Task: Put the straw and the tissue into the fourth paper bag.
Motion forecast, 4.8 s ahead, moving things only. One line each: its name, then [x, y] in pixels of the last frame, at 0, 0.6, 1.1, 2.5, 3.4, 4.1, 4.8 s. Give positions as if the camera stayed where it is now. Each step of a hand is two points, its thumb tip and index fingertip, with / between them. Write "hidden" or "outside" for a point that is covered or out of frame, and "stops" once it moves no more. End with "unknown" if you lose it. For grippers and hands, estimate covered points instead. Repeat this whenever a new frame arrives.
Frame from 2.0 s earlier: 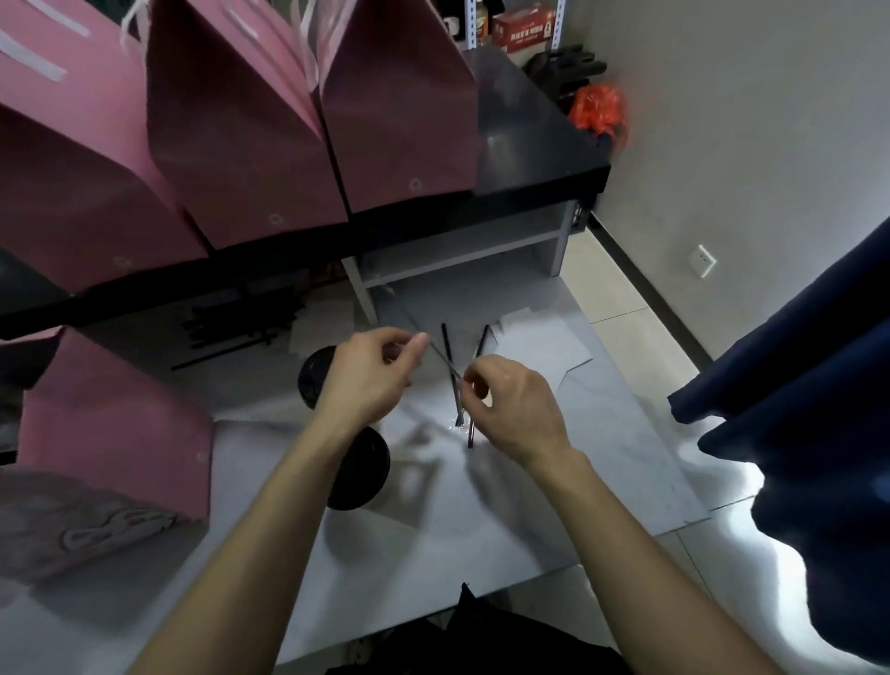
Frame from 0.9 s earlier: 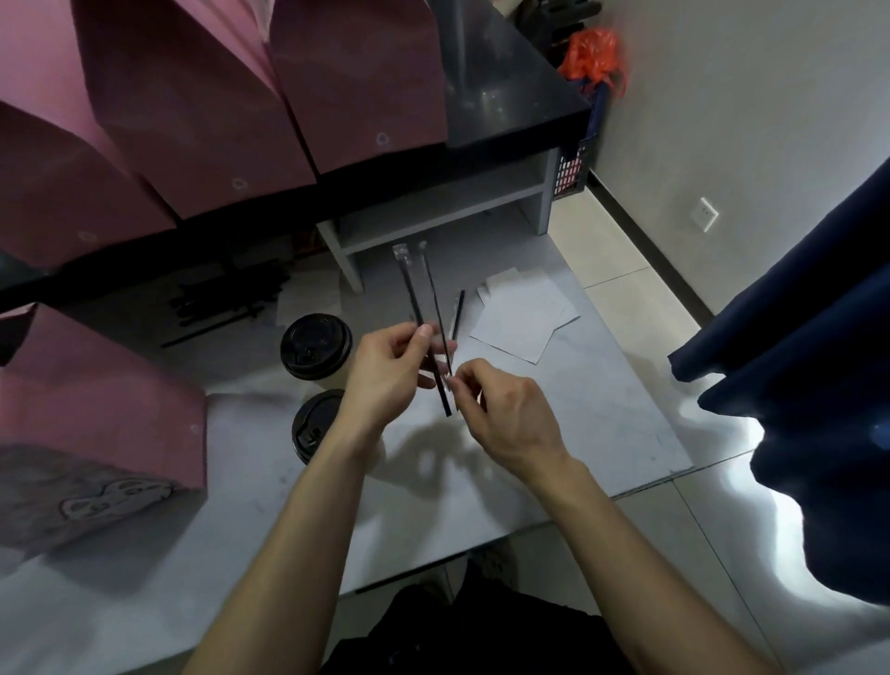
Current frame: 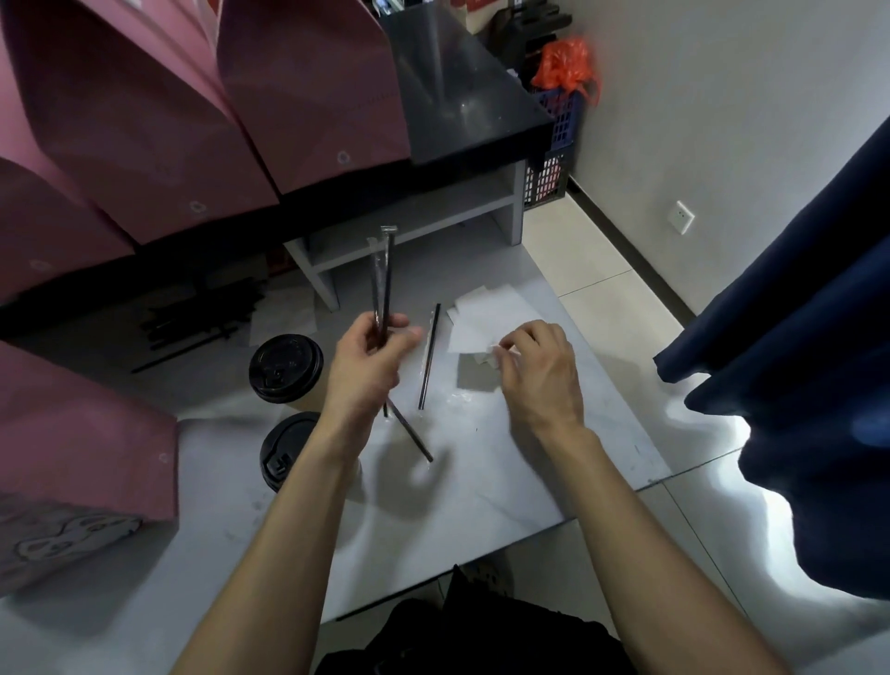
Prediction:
pink paper bag with white handles: [76, 459] [76, 459] [76, 459] [76, 459] [76, 459] [76, 459] [34, 483]
pair of wrapped black straws: [381, 309] [371, 291] [364, 282] [361, 277] [371, 263] [281, 276] outside
white tissues: [487, 326] [425, 320] [418, 314] [416, 318] [406, 313] [288, 270] outside
left hand: [417, 332]/[404, 329] [397, 314]/[391, 328] [387, 302]/[378, 310] [387, 303]/[379, 305] [390, 303]/[374, 310] [276, 280]/[292, 286] outside
right hand: [506, 351]/[508, 355] [500, 331]/[518, 325] [508, 329]/[508, 330] [541, 341]/[546, 369] [444, 253]/[440, 288] [306, 286]/[308, 302] outside

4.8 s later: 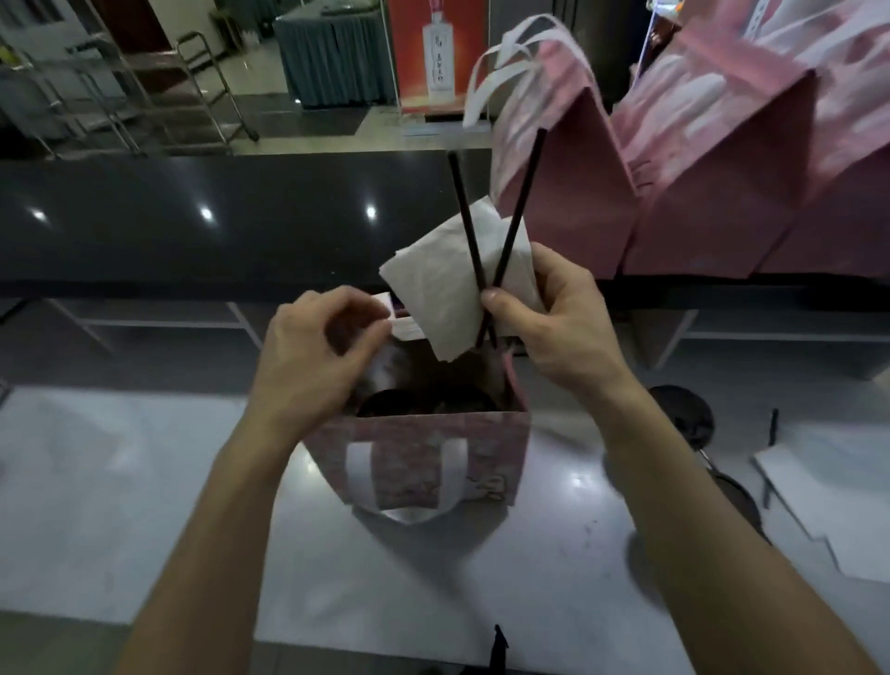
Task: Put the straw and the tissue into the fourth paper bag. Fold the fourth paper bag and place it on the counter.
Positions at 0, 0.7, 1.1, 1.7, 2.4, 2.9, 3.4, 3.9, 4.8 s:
pink paper bag with white handles: [424, 425] [412, 416] [419, 414] [412, 407] [412, 412] [412, 419] [413, 429] [411, 429] [405, 438]
left hand: [389, 328]/[388, 316] [340, 455]/[349, 321] [294, 454]/[295, 319] [340, 396]/[347, 351] [354, 367]/[338, 342] [363, 365]/[358, 337] [339, 367]/[342, 353] [368, 373]/[367, 360] [414, 385]/[414, 373]
right hand: [486, 294]/[480, 267] [409, 425]/[398, 399] [538, 415]/[535, 357] [479, 411]/[492, 372] [479, 383]/[491, 343] [478, 375]/[478, 343] [494, 381]/[502, 386] [463, 383]/[471, 381] [406, 396]/[419, 385]

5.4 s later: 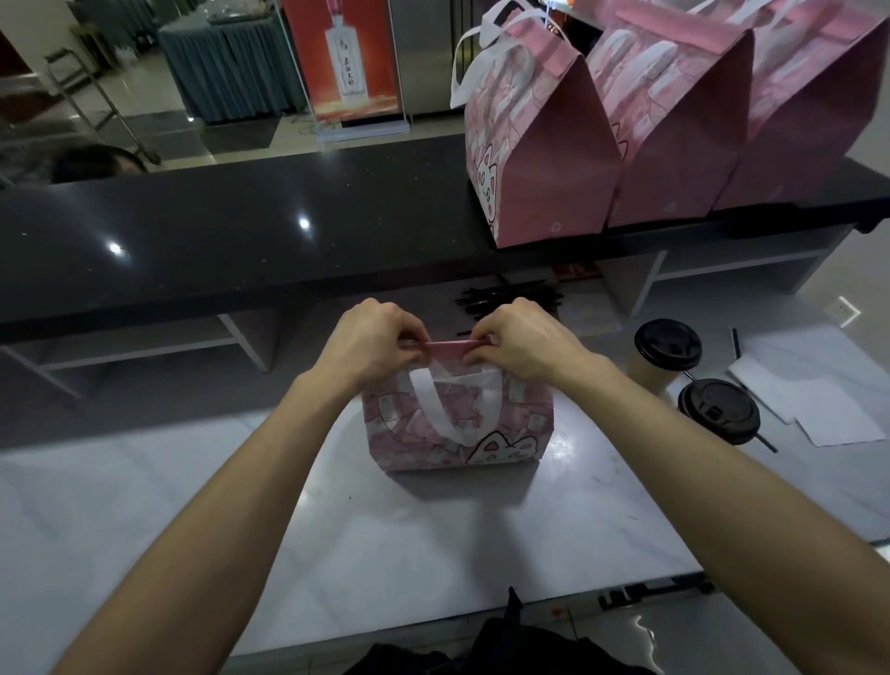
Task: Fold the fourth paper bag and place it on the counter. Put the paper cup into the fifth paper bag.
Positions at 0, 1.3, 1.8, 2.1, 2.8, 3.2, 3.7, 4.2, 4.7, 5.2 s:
pink paper bag with white handles: [459, 404] [451, 418] [439, 413] [414, 379] [401, 182] [416, 174] [429, 166] [419, 155] stops
left hand: [428, 358]/[430, 348] [372, 489]/[371, 411] [440, 531]/[389, 419] [414, 507]/[350, 376] [415, 272]/[353, 163] [417, 237]/[363, 149] [432, 223]/[380, 133] [236, 405]/[224, 364] outside outside
right hand: [461, 361]/[472, 352] [498, 501]/[506, 425] [456, 529]/[482, 409] [421, 514]/[452, 379] [409, 249]/[446, 167] [458, 314]/[483, 268] [468, 379]/[485, 340] [335, 412]/[343, 371] outside outside

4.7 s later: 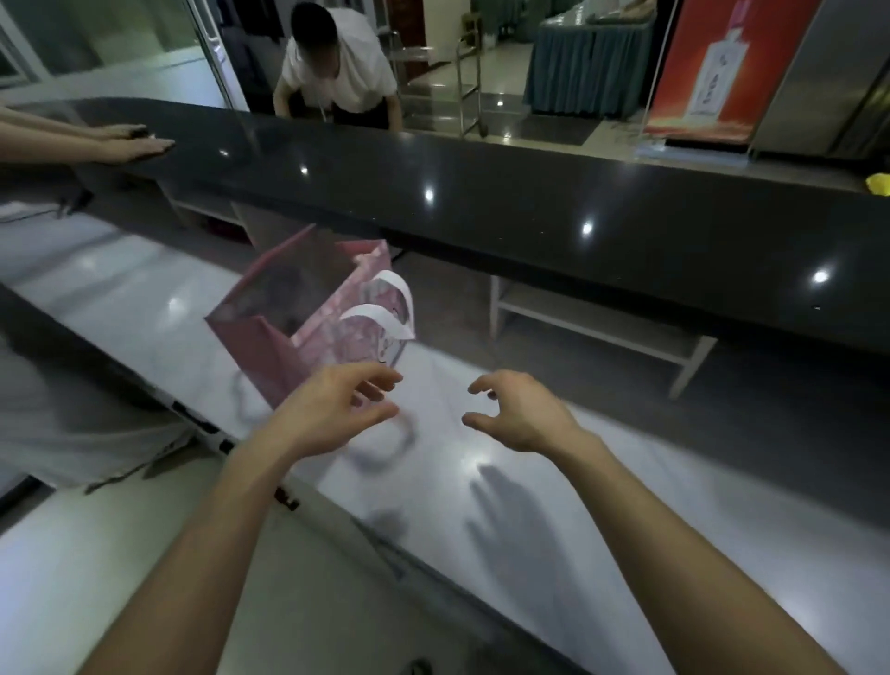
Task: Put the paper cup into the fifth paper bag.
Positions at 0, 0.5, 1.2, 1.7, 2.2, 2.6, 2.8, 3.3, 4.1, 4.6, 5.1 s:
pink paper bag with white handles: [306, 320] [352, 339] [505, 366] outside outside outside outside outside outside outside outside
left hand: [394, 409]/[402, 383] [239, 345]/[251, 328] [419, 335]/[425, 311] outside outside outside outside outside outside outside outside
right hand: [464, 412]/[470, 388] [364, 277]/[359, 229] [609, 340]/[608, 343] outside outside outside outside outside outside outside outside

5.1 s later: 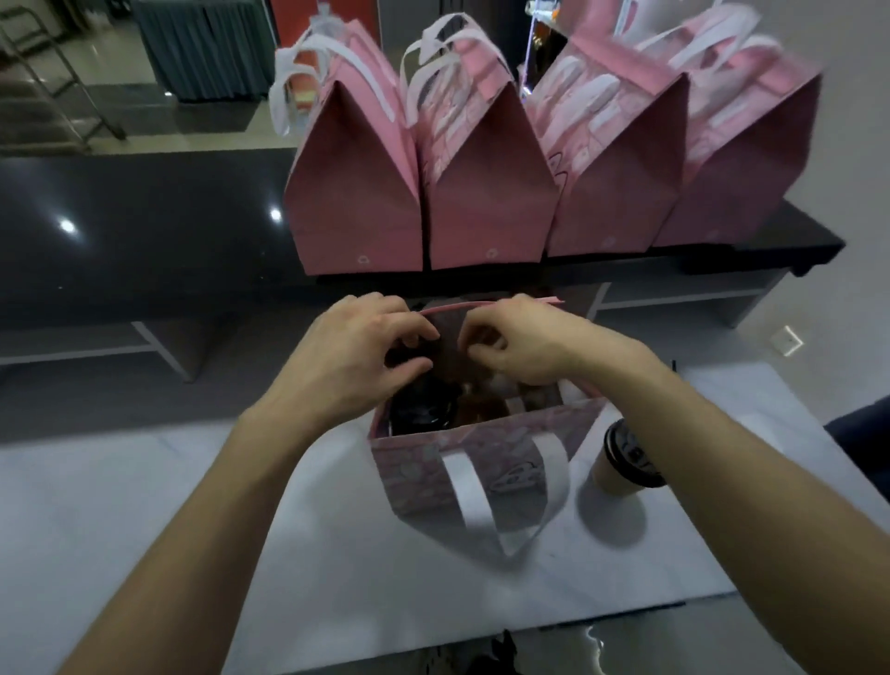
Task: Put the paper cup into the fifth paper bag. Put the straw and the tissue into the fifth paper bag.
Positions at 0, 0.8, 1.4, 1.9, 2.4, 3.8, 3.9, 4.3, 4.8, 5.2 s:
pink paper bag with white handles: [480, 418] [486, 419] [482, 410] [478, 403] [476, 401] [500, 405] stops
paper cup with black lid: [629, 458] [657, 391] [506, 361] [490, 402] [492, 407] [448, 397] stops
wrapped black straw: [674, 366] [674, 366] [674, 366] [674, 366] [674, 366] [674, 366] [674, 366] [667, 387] [688, 374] [680, 358]
wrapped black straw: [673, 456] [673, 456] [673, 456] hidden hidden [645, 419] [652, 405] [656, 391] [683, 378] [676, 361]
white tissue: [709, 421] [709, 421] [709, 421] [709, 421] [709, 421] [709, 421] [709, 421] [709, 421] [709, 421] [713, 403]
left hand: [429, 364]/[436, 332] [541, 376]/[545, 334] [498, 442]/[459, 311] [497, 447]/[457, 313] [500, 443]/[460, 314] [633, 410]/[620, 411] [648, 403]/[628, 405] [631, 411]/[619, 410] [680, 395]/[671, 391] [667, 376]/[663, 376]
right hand: [472, 346]/[460, 344] [643, 388]/[671, 346] [506, 391]/[497, 318] [508, 410]/[465, 341] [495, 398]/[461, 355] [741, 399]/[727, 390] [746, 395]/[732, 390] [697, 404]/[700, 397] [721, 389]/[705, 382] [732, 386]/[719, 381]

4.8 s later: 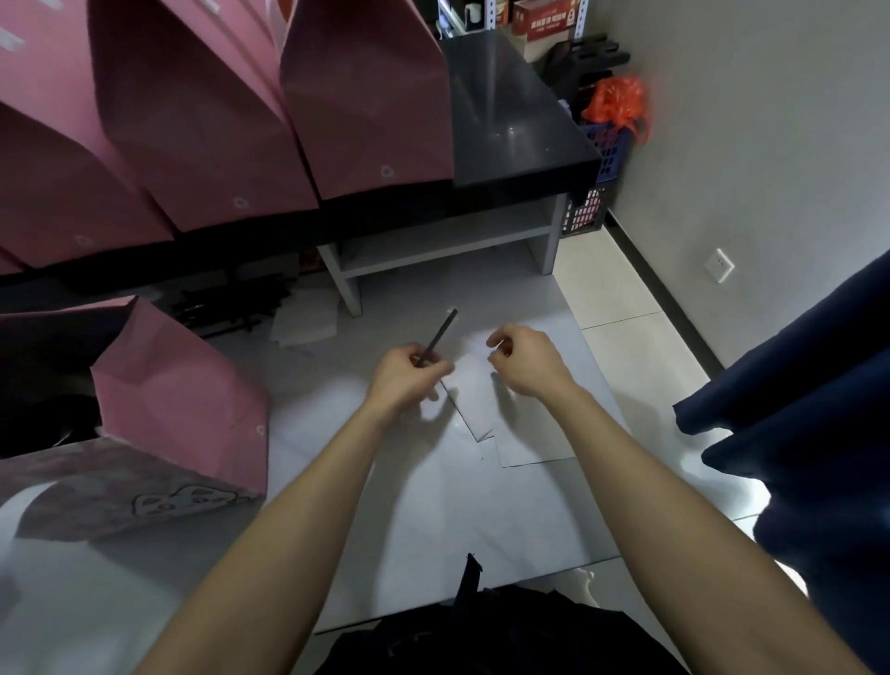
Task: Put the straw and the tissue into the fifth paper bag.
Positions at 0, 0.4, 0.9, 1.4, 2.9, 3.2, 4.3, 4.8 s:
wrapped black straw: [431, 347] [414, 329] [396, 282] [434, 299] [414, 303] [414, 313] [374, 309] [168, 219]
wrapped black straw: [428, 351] [409, 333] [394, 286] [427, 302] [407, 303] [408, 315] [384, 328] [193, 232]
white tissue: [471, 397] [464, 377] [451, 328] [480, 334] [454, 346] [445, 345] [400, 345] [156, 231]
white tissue: [530, 433] [530, 433] [530, 433] [530, 433] [534, 430] [502, 367] [407, 347] [193, 230]
left hand: [445, 368]/[440, 364] [426, 349]/[423, 348] [416, 303]/[412, 304] [454, 328]/[448, 327] [426, 321]/[421, 322] [428, 326]/[425, 327] [374, 306]/[381, 317] [191, 231]/[193, 231]
right hand: [502, 354]/[491, 347] [505, 351]/[498, 345] [474, 334]/[477, 340] [518, 317]/[517, 309] [548, 398]/[551, 394] [516, 364]/[520, 324] [395, 340]/[409, 362] [187, 259]/[212, 277]

